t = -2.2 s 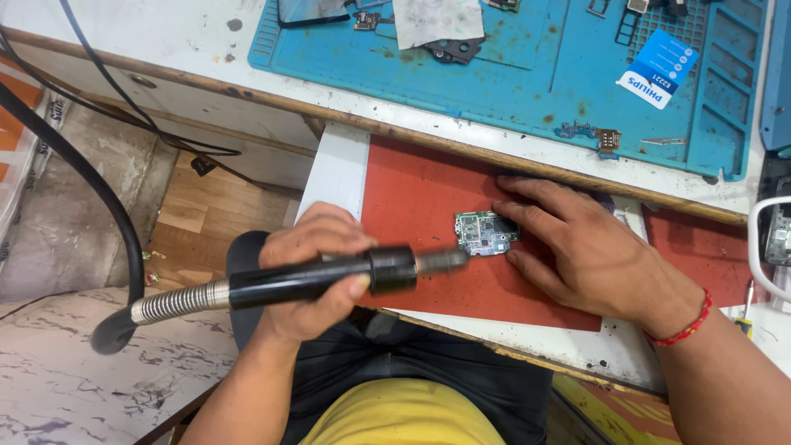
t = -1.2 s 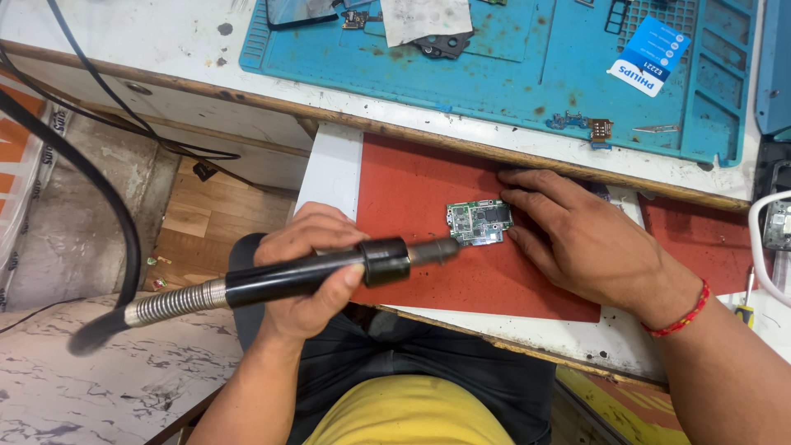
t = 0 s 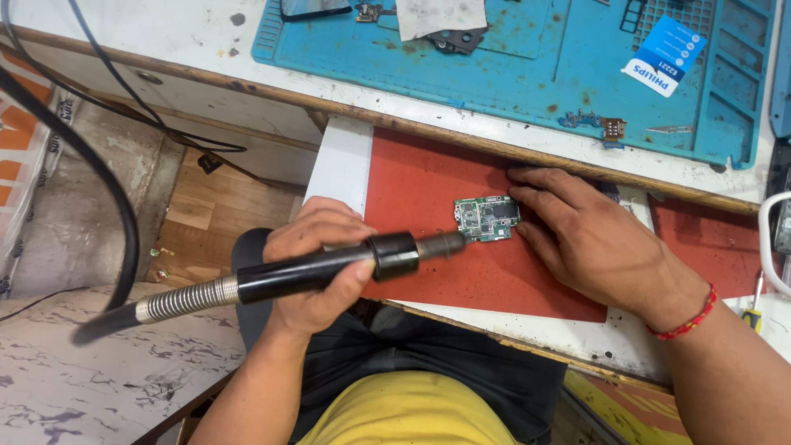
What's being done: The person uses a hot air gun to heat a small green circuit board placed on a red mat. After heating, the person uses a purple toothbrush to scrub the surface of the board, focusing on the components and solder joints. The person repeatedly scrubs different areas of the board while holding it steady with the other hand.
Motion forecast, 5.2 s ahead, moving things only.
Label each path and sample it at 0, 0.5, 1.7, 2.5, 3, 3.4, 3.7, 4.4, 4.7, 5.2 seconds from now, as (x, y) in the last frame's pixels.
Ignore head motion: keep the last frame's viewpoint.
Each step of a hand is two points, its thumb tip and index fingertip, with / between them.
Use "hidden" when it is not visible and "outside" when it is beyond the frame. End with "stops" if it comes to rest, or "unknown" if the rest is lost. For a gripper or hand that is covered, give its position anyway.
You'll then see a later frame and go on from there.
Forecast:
black hot air gun: (314, 272) (314, 270) (313, 270) (303, 253) (323, 256) (329, 264) (339, 267) (325, 265) (328, 274) (314, 265)
left hand: (374, 262)/(369, 240) (373, 265)/(368, 242) (372, 272)/(369, 241) (356, 235)/(347, 217) (382, 245)/(368, 219) (389, 257)/(376, 223) (397, 266)/(387, 234) (386, 265)/(379, 230) (390, 288)/(389, 240) (378, 257)/(367, 228)
right hand: (521, 231)/(511, 192) (520, 232)/(512, 192) (521, 231)/(509, 191) (521, 231)/(510, 188) (518, 234)/(506, 190) (512, 239)/(501, 191) (515, 240)/(502, 192) (521, 236)/(507, 190) (513, 245)/(500, 200) (517, 250)/(520, 207)

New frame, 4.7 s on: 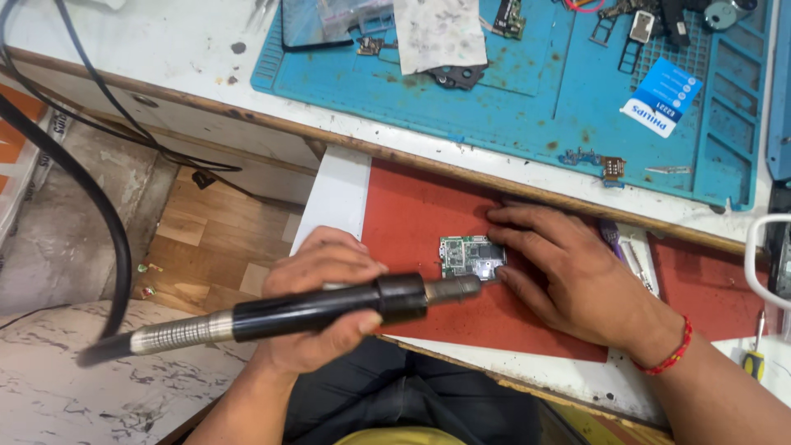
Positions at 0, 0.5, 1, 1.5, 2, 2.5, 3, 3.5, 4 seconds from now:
black hot air gun: (315, 310) (301, 300) (309, 290) (311, 304) (314, 314) (308, 306) (303, 292) (307, 293) (313, 300)
small green circuit board: (472, 258) (478, 255) (487, 257) (485, 253) (482, 249) (483, 246) (483, 246) (477, 252) (462, 262)
left hand: (378, 324)/(378, 275) (367, 291)/(356, 261) (369, 279)/(357, 253) (371, 296)/(367, 268) (378, 318)/(369, 281) (368, 299)/(363, 267) (363, 280)/(350, 257) (367, 279)/(355, 250) (374, 297)/(366, 261)
right hand: (504, 276)/(490, 231) (507, 281)/(510, 238) (504, 285)/(493, 230) (509, 279)/(491, 222) (502, 275)/(488, 220) (502, 273)/(494, 216) (506, 272)/(498, 216) (511, 267)/(497, 223) (498, 277)/(487, 233)

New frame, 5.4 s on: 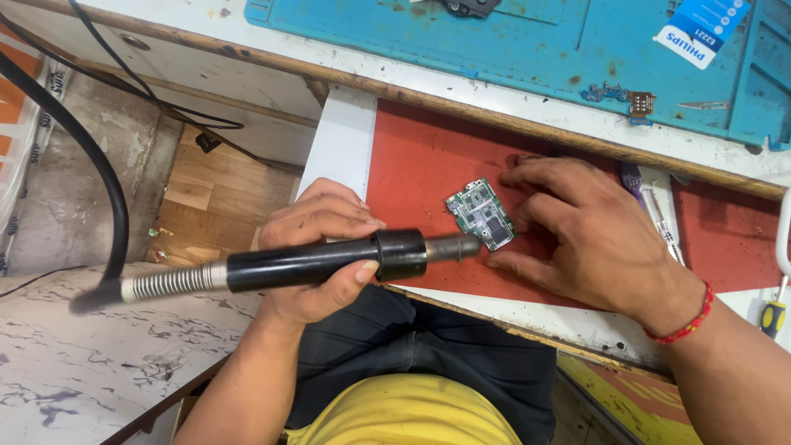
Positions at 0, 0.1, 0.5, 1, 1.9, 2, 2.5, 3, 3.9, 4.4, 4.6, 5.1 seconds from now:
black hot air gun: (309, 263) (309, 261) (318, 267) (318, 261) (314, 264) (306, 245) (309, 243) (310, 253) (319, 253) stops
small green circuit board: (480, 215) (479, 216) (481, 219) (494, 207) (497, 203) (496, 203) (497, 198) (497, 200) (490, 218) (481, 221) stops
left hand: (374, 266)/(371, 231) (375, 255)/(373, 228) (385, 274)/(379, 235) (383, 254)/(375, 225) (380, 261)/(369, 230) (368, 227)/(354, 203) (371, 228)/(356, 202) (372, 244)/(366, 218) (386, 249)/(373, 213) (381, 243)/(368, 211) (383, 242)/(369, 207) (387, 244)/(373, 209)
right hand: (497, 264)/(519, 221) (499, 265)/(516, 208) (494, 268)/(496, 181) (535, 225)/(504, 177) (521, 226)/(509, 166) (520, 226)/(508, 166) (517, 225)/(512, 165) (529, 222)/(523, 166) (526, 226)/(517, 187) (519, 229)/(515, 192) (517, 230)/(512, 194) (515, 234)/(512, 198)

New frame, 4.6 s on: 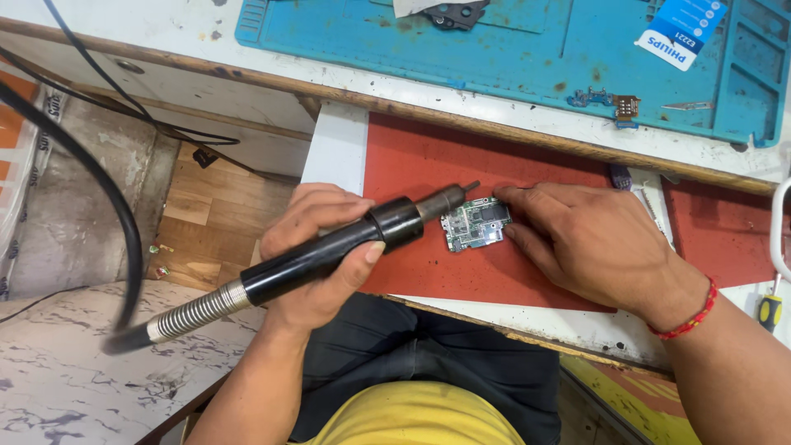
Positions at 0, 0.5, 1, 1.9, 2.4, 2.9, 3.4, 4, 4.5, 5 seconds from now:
black hot air gun: (316, 257) (328, 262) (315, 260) (329, 271) (326, 267) (332, 265) (317, 259) (314, 278) (314, 267) (310, 261)
small green circuit board: (476, 224) (481, 226) (483, 213) (478, 217) (487, 210) (482, 221) (489, 208) (494, 209) stops
left hand: (378, 249)/(363, 215) (382, 251)/(367, 217) (372, 248)/(358, 219) (387, 255)/(374, 224) (384, 252)/(372, 220) (392, 255)/(379, 218) (380, 245)/(365, 215) (381, 270)/(373, 236) (378, 257)/(369, 227) (375, 245)/(364, 221)
right hand: (512, 231)/(506, 196) (510, 236)/(505, 199) (515, 224)/(515, 190) (512, 236)/(513, 198) (521, 218)/(514, 181) (513, 227)/(513, 190) (521, 217)/(521, 183) (512, 238)/(507, 173) (513, 238)/(505, 181) (517, 234)/(503, 180)

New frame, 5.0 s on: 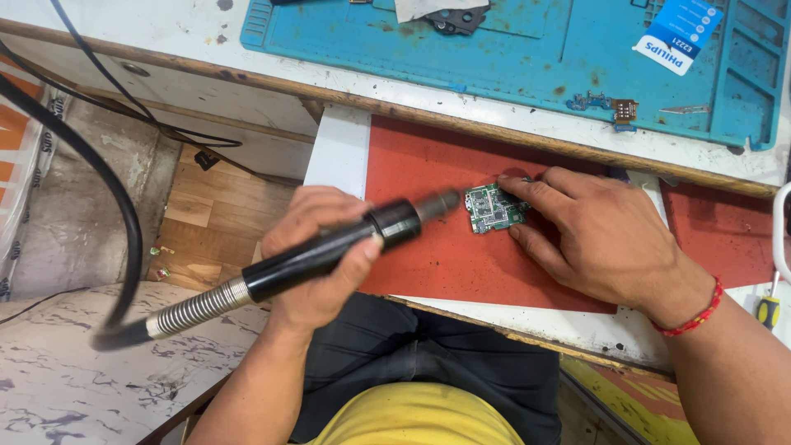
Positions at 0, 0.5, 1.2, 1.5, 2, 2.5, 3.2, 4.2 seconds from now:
black hot air gun: (316, 255) (312, 250) (388, 312) (165, 105) outside outside stops
small green circuit board: (496, 208) (492, 206) (440, 234) (440, 234) (440, 234) (529, 189) (521, 223) (494, 185)
purple toothbrush: (618, 174) (618, 174) (618, 174) hidden hidden hidden (660, 237) (514, 227)
left hand: (377, 243)/(367, 219) (373, 237)/(357, 209) (384, 317)/(397, 239) (129, 170)/(139, 135) outside (362, 96)/(359, 91) (504, 233)/(492, 181) (495, 234)/(471, 183)
right hand: (517, 233)/(504, 179) (516, 232)/(503, 181) (491, 283)/(477, 221) (511, 255)/(584, 176) (488, 242)/(531, 155) (529, 223)/(550, 175) (696, 300)/(747, 276) (541, 281)/(520, 223)

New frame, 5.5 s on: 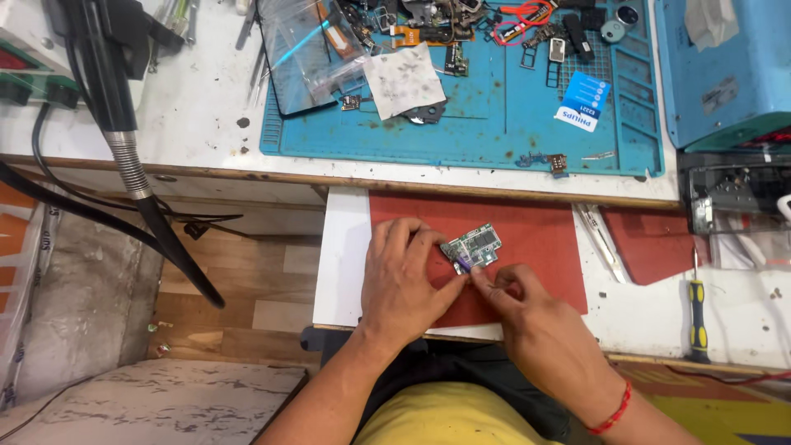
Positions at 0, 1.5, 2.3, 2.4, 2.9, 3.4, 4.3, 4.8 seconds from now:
purple toothbrush: (470, 266) (491, 255) (494, 244) (480, 263) (485, 269) (495, 263) (500, 237) (488, 255)
right hand: (522, 306)/(484, 260) (531, 302)/(501, 259) (525, 306)/(496, 260) (526, 304)/(498, 259) (525, 314)/(496, 271) (529, 312)/(497, 268) (538, 304)/(502, 259) (529, 302)/(502, 256)

